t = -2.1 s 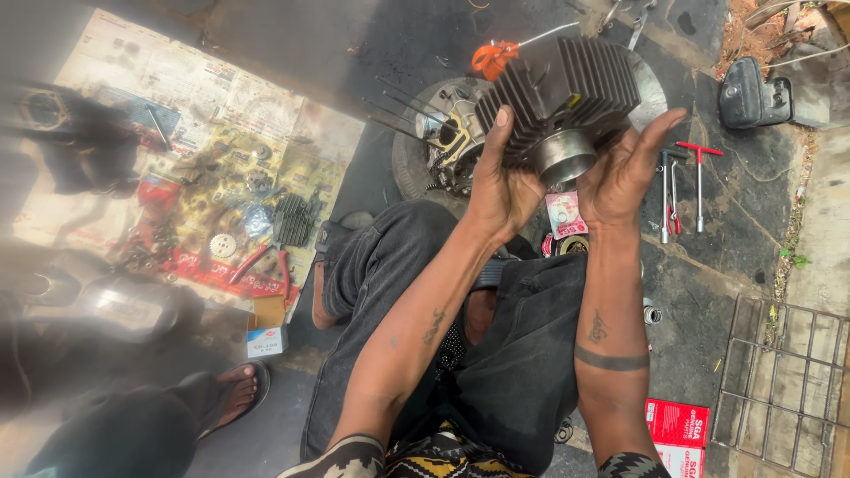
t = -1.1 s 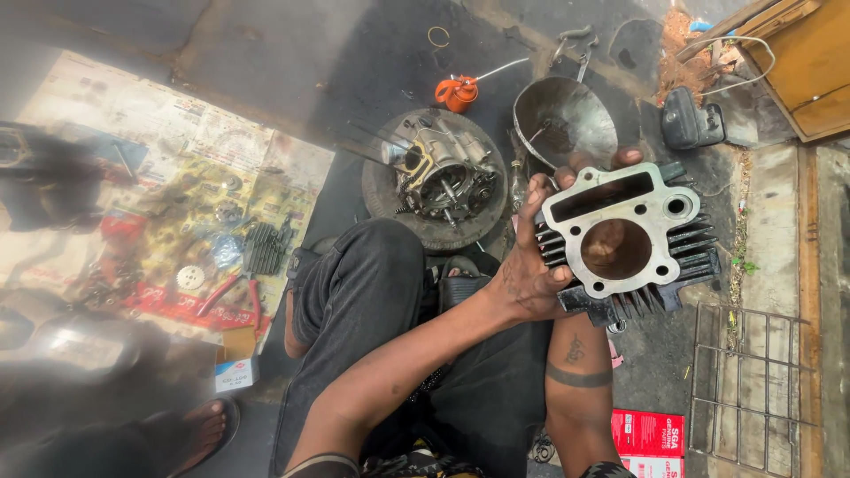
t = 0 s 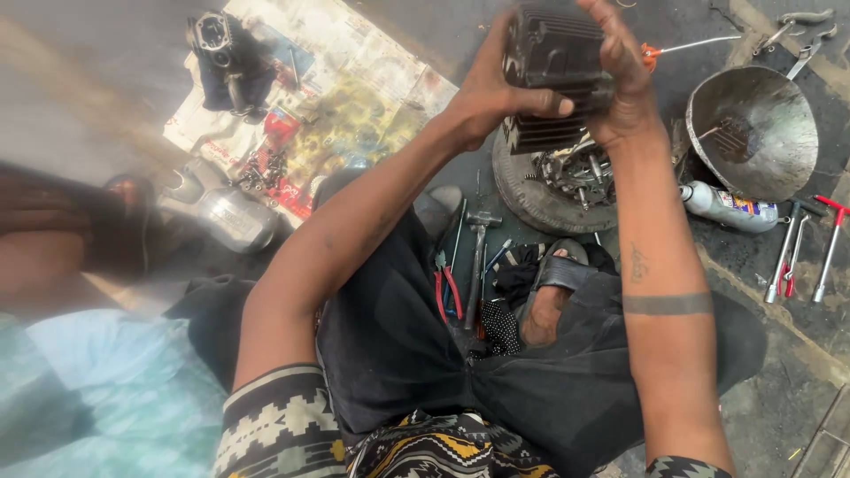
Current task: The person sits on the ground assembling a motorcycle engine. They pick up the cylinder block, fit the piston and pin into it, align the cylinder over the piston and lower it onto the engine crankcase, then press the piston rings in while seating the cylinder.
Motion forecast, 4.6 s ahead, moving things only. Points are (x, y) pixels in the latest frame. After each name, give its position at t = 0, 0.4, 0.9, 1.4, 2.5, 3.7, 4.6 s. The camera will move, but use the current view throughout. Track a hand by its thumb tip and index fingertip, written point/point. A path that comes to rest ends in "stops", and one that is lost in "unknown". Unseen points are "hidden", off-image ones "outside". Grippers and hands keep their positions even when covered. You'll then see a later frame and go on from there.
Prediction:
black finned cylinder block: (555, 77) (479, 34) (454, 49) (462, 48) (459, 35) (467, 38) (465, 40)
left hand: (558, 112)/(536, 6) (482, 83)/outside (443, 101)/outside (446, 96)/outside (438, 77)/outside (445, 77)/outside (438, 69)/outside
right hand: (622, 51)/(579, 0) (514, 81)/(462, 51) (473, 89)/(457, 70) (483, 78)/(465, 61) (480, 70)/(453, 42) (484, 76)/(463, 54) (481, 75)/(459, 54)

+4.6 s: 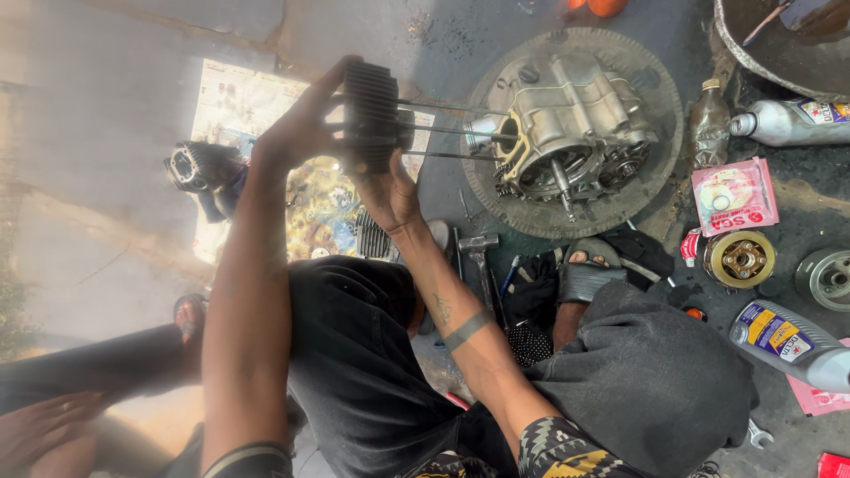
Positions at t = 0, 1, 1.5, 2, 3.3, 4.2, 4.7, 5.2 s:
black finned cylinder block: (371, 117) (383, 105) (393, 113) (380, 114) (377, 120) (326, 141) (321, 136) (372, 218)
left hand: (357, 155)/(353, 56) (370, 153)/(361, 56) (378, 165)/(380, 61) (368, 162)/(360, 63) (368, 159)/(356, 68) (194, 236)/(285, 84) (352, 173)/(285, 76) (360, 159)/(372, 170)
right hand: (397, 152)/(371, 133) (409, 146)/(374, 124) (412, 149)/(377, 137) (402, 149)/(366, 135) (405, 158)/(369, 140) (351, 202)/(362, 115) (413, 186)/(370, 120) (384, 259)/(387, 156)

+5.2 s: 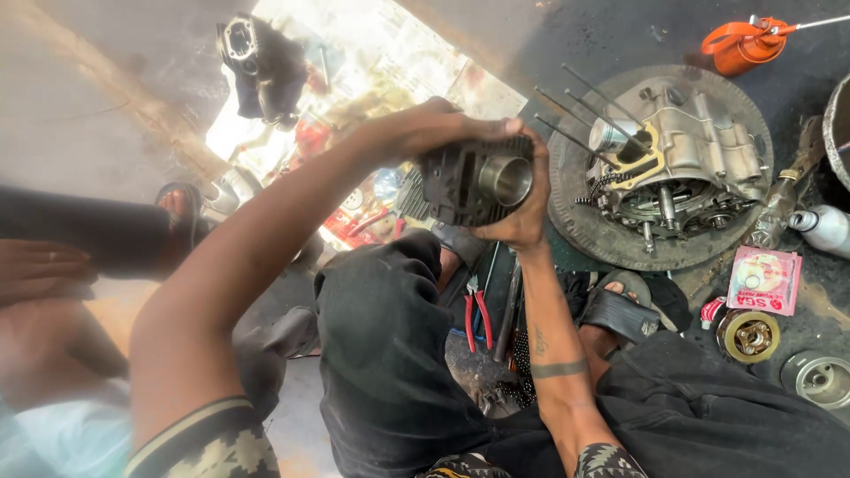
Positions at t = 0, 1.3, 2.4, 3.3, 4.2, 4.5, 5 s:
black finned cylinder block: (475, 179) (437, 111) (449, 155) stops
small black bottle cap of orange oil: (721, 382) (721, 382) (721, 382) (721, 382) (760, 351) (833, 291) (657, 146)
black polka-dot cloth: (522, 365) (522, 365) (567, 297) (534, 257) (489, 340) stops
left hand: (495, 117)/(472, 132) (467, 136)/(421, 94) (604, 294)/(574, 264) (547, 233)/(537, 221) (589, 302)/(579, 256) (640, 243)/(694, 168) (647, 175)/(666, 100)
right hand: (466, 223)/(517, 125) (497, 196)/(504, 175) (602, 271)/(583, 268) outside (731, 343)/(789, 345) (792, 284)/outside (651, 169)/(683, 150)

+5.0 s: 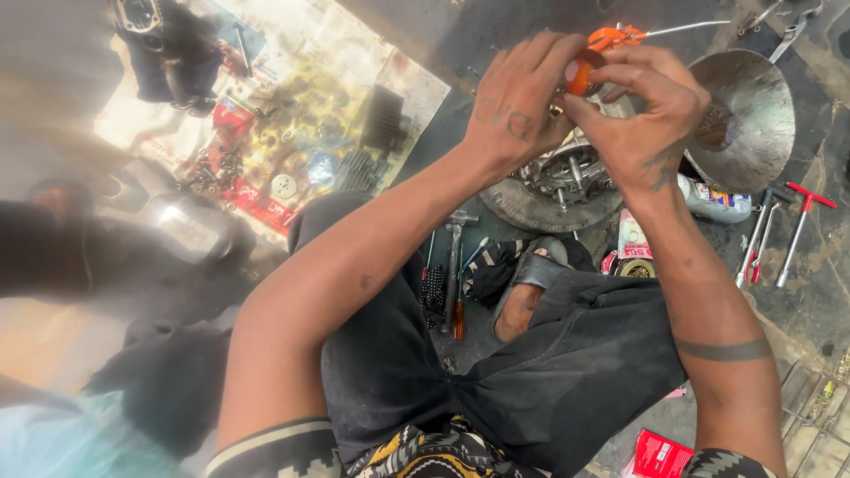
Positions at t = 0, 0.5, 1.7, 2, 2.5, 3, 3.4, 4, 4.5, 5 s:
small black bottle cap of orange oil: (580, 74) (577, 74) (548, 100) (534, 88) (516, 63) (541, 60) (556, 64) (559, 69) (531, 71) (539, 74)
left hand: (567, 109)/(582, 37) (583, 99)/(584, 47) (547, 132)/(555, 79) (538, 117)/(542, 69) (523, 89)/(517, 43) (543, 89)/(541, 37) (558, 94)/(557, 43) (561, 99)/(563, 45) (524, 96)/(538, 60) (530, 99)/(542, 56)
right hand: (570, 103)/(595, 83) (546, 111)/(588, 65) (544, 179)/(559, 95) (540, 175)/(556, 85) (537, 161)/(545, 97) (520, 166)/(529, 116) (526, 161)/(559, 117) (525, 162)/(547, 104) (531, 131)/(555, 60) (513, 143)/(531, 68)

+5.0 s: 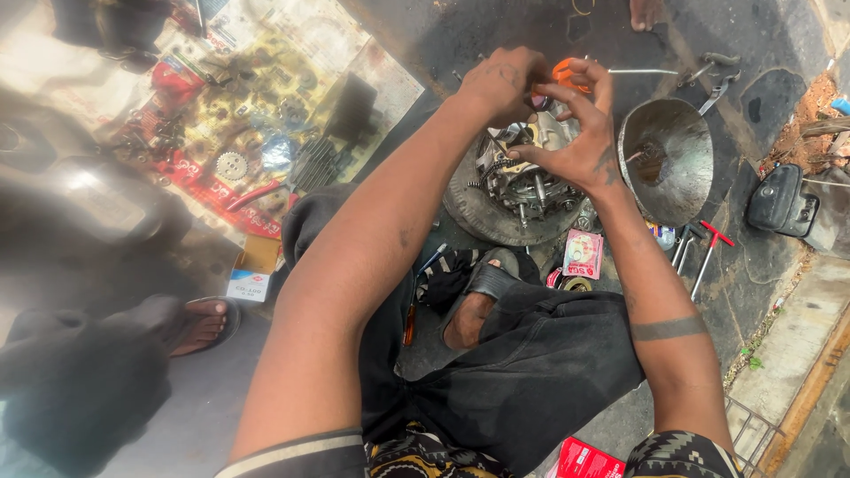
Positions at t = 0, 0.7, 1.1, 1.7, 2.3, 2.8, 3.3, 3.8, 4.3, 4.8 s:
right hand: (511, 156)/(540, 90) (493, 204)/(514, 128) (493, 205)/(506, 139) (495, 194)/(496, 142) (524, 157)/(548, 106) (520, 170)/(539, 104) (525, 168)/(555, 93) (504, 195)/(519, 131) (502, 191)/(513, 137) (503, 185)/(515, 135)

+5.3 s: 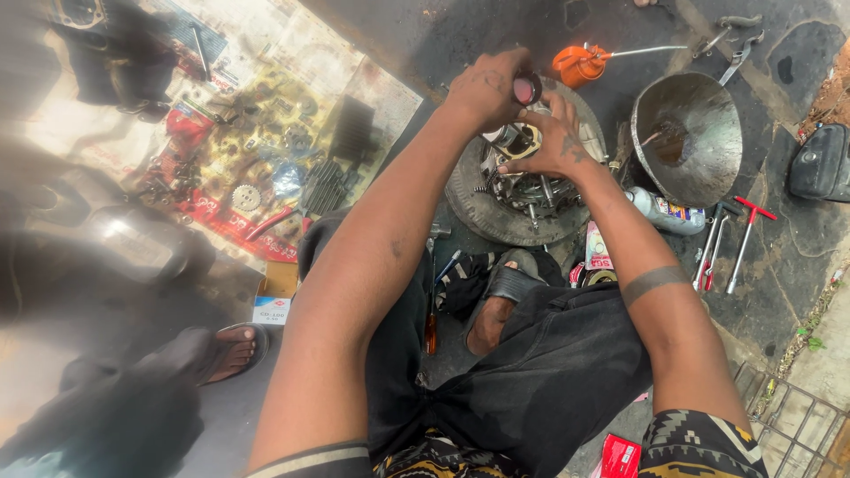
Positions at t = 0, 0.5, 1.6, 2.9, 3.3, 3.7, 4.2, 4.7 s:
small black bottle cap of orange oil: (525, 89) (522, 89) (662, 171) hidden hidden hidden hidden hidden
black rag with pale markings: (461, 281) (461, 281) (461, 281) (478, 243) (482, 260) (518, 264) (510, 284) (490, 287)
left hand: (521, 115)/(527, 72) (521, 116)/(525, 72) (621, 208)/(638, 141) (479, 262)/(466, 259) (467, 270)/(466, 265) (512, 234)/(516, 240) (521, 233)/(503, 252) (495, 256)/(471, 268)
right hand: (503, 177)/(512, 123) (502, 171)/(517, 120) (668, 205)/(677, 202) (765, 318)/(785, 311) (433, 50)/(412, 40) (578, 215)/(587, 204) (527, 253)/(493, 258) (509, 198)/(510, 190)

